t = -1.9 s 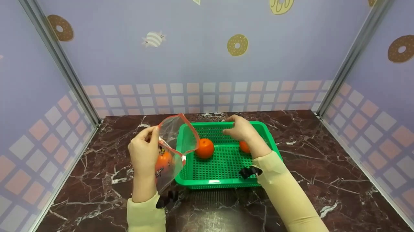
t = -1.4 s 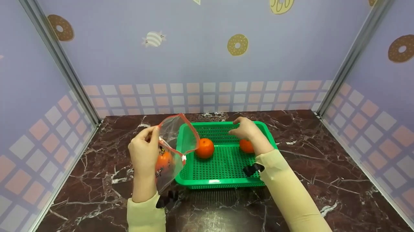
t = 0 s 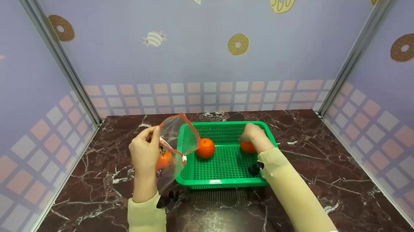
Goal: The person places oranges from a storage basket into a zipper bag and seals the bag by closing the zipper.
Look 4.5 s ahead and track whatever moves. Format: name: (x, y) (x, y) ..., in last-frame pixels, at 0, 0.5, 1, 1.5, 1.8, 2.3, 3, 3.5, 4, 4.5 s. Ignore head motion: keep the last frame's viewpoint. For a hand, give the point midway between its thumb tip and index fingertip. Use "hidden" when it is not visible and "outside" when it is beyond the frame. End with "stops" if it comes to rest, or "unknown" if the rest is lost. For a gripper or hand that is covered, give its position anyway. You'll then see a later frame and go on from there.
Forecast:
orange: (248, 145) (248, 145) (247, 146) (246, 146) (246, 146) (245, 144) (243, 142) (242, 140) (240, 137) (238, 135)
right hand: (240, 134) (242, 137) (240, 141) (241, 141) (241, 140) (239, 139) (237, 134) (235, 132) (233, 130) (231, 127)

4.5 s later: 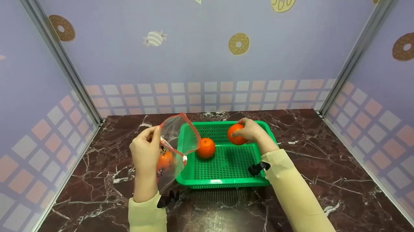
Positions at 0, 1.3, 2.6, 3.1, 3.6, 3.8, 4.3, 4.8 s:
orange: (238, 135) (233, 131) (223, 130) (217, 129) (212, 130) (209, 130) (202, 131) (193, 133)
right hand: (232, 127) (228, 123) (218, 121) (213, 121) (208, 122) (205, 122) (197, 123) (189, 125)

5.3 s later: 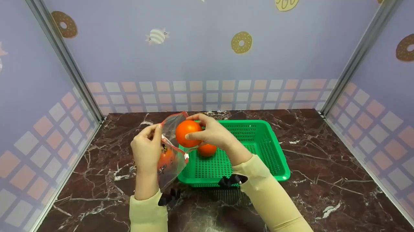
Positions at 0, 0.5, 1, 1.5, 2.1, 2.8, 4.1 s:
orange: (188, 133) (183, 138) (178, 146) (168, 139) stops
right hand: (184, 126) (178, 130) (177, 131) (178, 131) (180, 131) (185, 130) (196, 122)

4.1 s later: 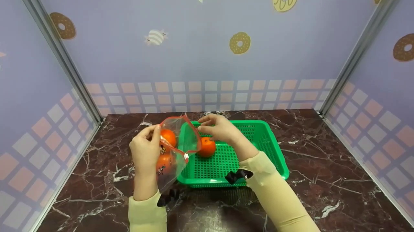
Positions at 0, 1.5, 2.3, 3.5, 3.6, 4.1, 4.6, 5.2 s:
right hand: (195, 123) (203, 122) (200, 129) (197, 139) stops

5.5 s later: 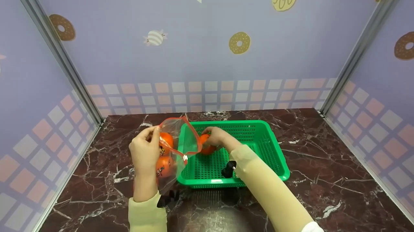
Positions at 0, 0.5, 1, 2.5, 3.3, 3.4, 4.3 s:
orange: (207, 144) (207, 143) (208, 140) (209, 132) stops
right hand: (200, 139) (200, 137) (201, 135) (204, 124) stops

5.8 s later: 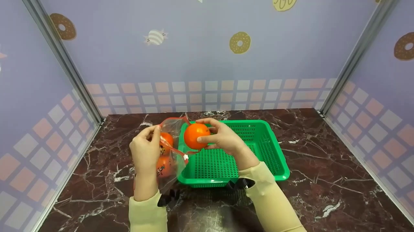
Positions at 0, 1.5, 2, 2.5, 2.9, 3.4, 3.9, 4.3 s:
orange: (197, 136) (165, 175) stops
right hand: (194, 128) (183, 136) (186, 133) (196, 128) (196, 136) (192, 143) stops

